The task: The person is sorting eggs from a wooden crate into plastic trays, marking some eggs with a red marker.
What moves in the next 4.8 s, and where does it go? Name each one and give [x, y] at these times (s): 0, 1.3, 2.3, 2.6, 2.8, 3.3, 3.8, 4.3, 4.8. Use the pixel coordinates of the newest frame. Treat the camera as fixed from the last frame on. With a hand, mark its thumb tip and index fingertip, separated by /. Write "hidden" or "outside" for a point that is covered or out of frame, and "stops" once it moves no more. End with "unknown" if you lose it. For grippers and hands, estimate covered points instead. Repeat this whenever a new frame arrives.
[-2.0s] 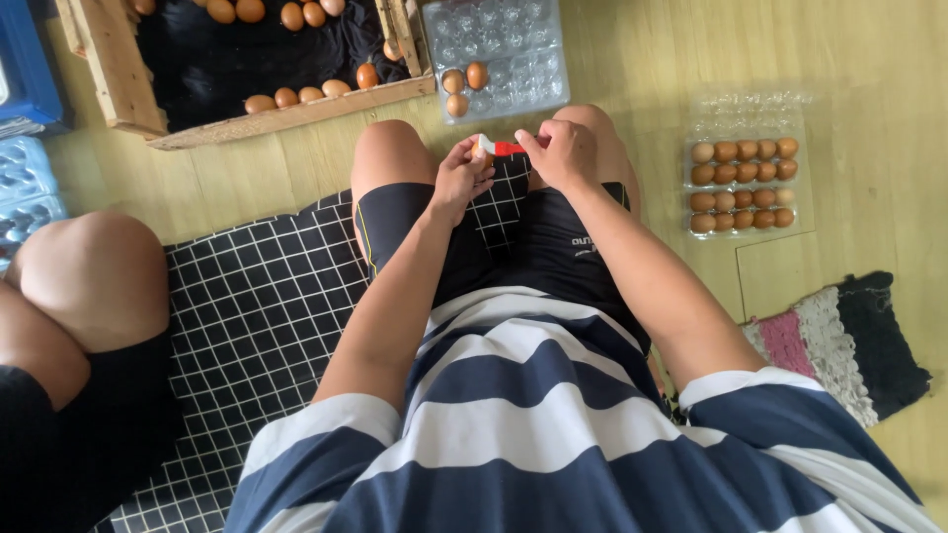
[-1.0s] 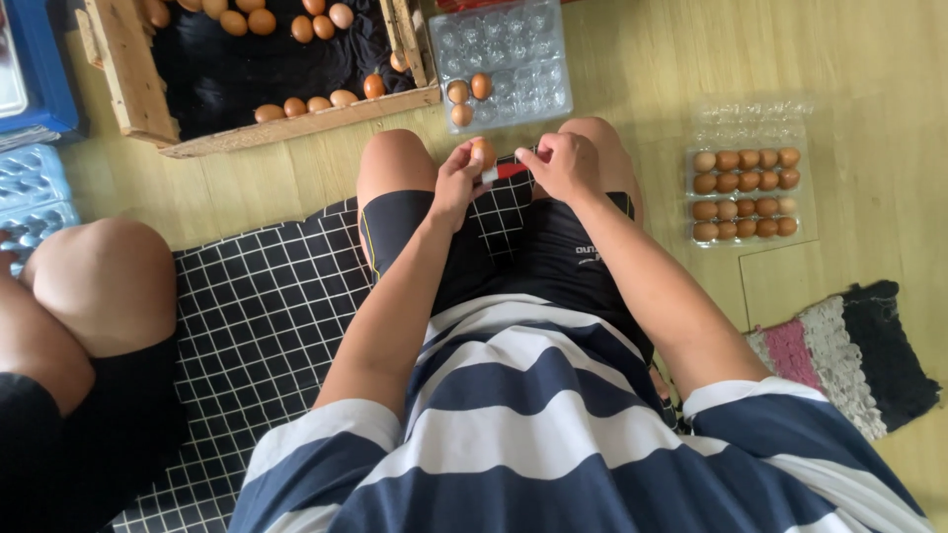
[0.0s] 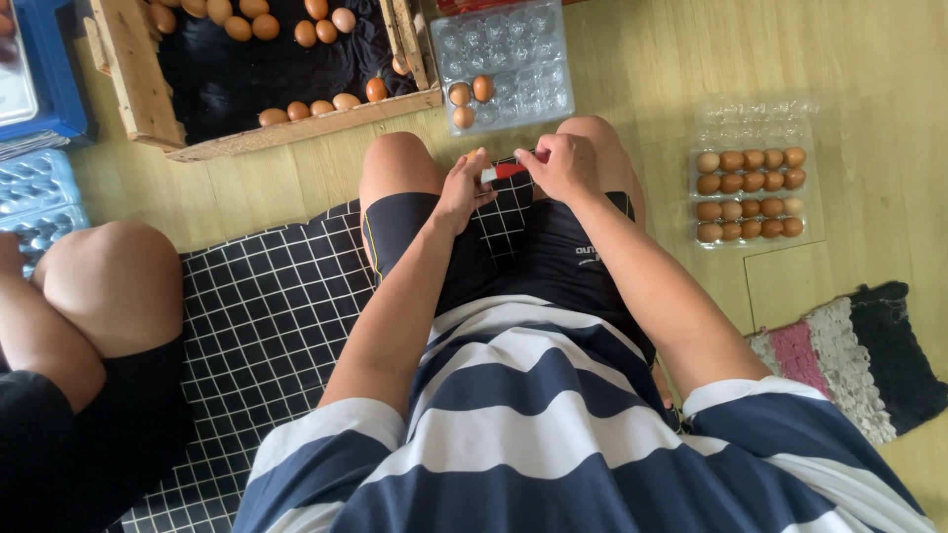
red brush with white bristles: [510, 170] [515, 161] [520, 152] [516, 166] [518, 163] stops
left hand: [482, 151]/[483, 154] [478, 151]/[487, 151] [496, 166]/[492, 157] [475, 153]/[481, 146] [472, 147]/[481, 152] [484, 148]/[483, 153] [492, 157]/[478, 147] [497, 174]/[482, 152] [499, 187]/[490, 158]
right hand: [517, 155]/[544, 167] [523, 148]/[549, 165] [532, 142]/[556, 161] [525, 152]/[551, 168] [526, 150]/[551, 165] stops

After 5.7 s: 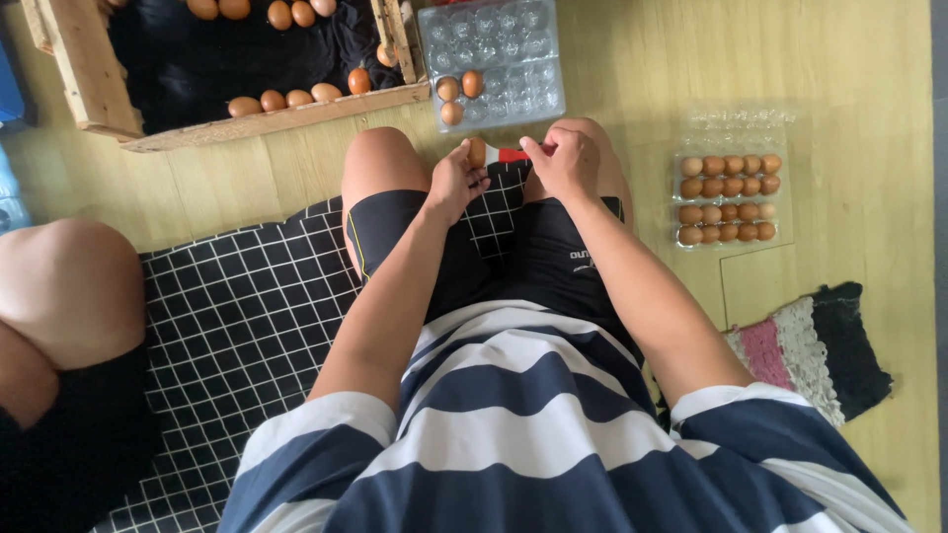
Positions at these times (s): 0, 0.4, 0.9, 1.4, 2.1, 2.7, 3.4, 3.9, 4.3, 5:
red brush with white bristles: [514, 154] [514, 151] [509, 160] [630, 182] [633, 272] [628, 223] [619, 143] [646, 114] [643, 123] [622, 138]
brown egg: [476, 152] [475, 158] [476, 164] [472, 119] [475, 103] stops
brown egg: hidden hidden hidden outside outside outside outside hidden hidden [539, 63]
left hand: [466, 142]/[479, 148] [469, 137]/[489, 152] [480, 138]/[483, 154] [486, 126]/[475, 110] [475, 116]/[475, 87] [374, 185]/[372, 182] outside outside outside [568, 67]/[552, 44]
right hand: [524, 143]/[549, 160] [523, 141]/[548, 158] [513, 150]/[540, 163] [641, 181]/[638, 215] [626, 301]/[632, 307] [608, 327]/[613, 326] [608, 159]/[630, 178] [639, 125]/[653, 159] [640, 133]/[651, 163] [604, 157]/[628, 178]

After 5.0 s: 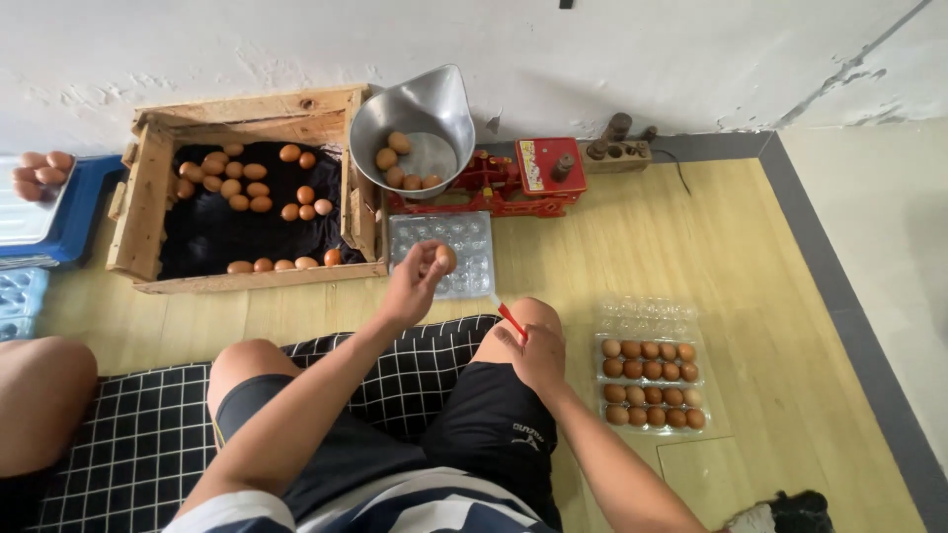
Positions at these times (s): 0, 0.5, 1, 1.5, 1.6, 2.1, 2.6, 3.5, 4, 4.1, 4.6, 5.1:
red brush with white bristles: [510, 317] [456, 313] [446, 333] [442, 335] [434, 330] [430, 339] [440, 332] stops
brown egg: [444, 258] [403, 340] [422, 345] [417, 347] [415, 347] [409, 356] [413, 347] [414, 353] [410, 354] [413, 352] [413, 353] [421, 357]
left hand: [450, 259]/[445, 245] [384, 329]/[400, 336] [403, 327]/[424, 350] [405, 321]/[417, 354] [401, 321]/[418, 354] [400, 325]/[414, 349] [405, 325]/[417, 349] [406, 328]/[413, 353] [404, 325]/[416, 349] [404, 325]/[414, 352] [408, 328]/[415, 356] [409, 325]/[425, 348]
right hand: [491, 330]/[521, 352] [468, 323]/[465, 335] [473, 310]/[467, 320] [469, 312]/[460, 321] [461, 315]/[451, 323] [454, 317]/[443, 326] stops

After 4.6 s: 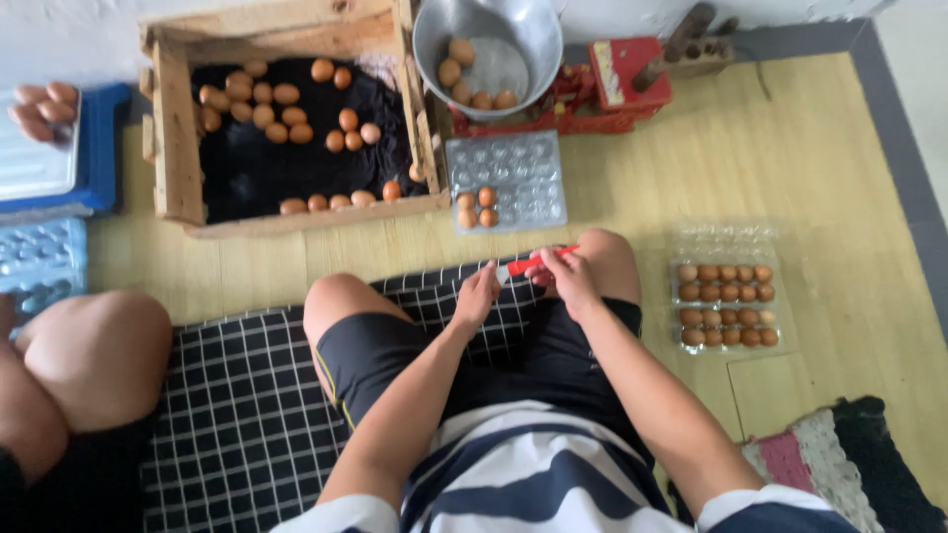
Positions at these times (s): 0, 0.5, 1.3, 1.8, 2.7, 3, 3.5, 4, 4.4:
left hand: [491, 262]/[499, 290] [490, 259]/[506, 281] [499, 260]/[511, 280] [492, 259]/[506, 288] [494, 263]/[503, 291] [489, 266]/[499, 298] [480, 261]/[496, 285] [486, 265]/[496, 281] [487, 261]/[501, 270]

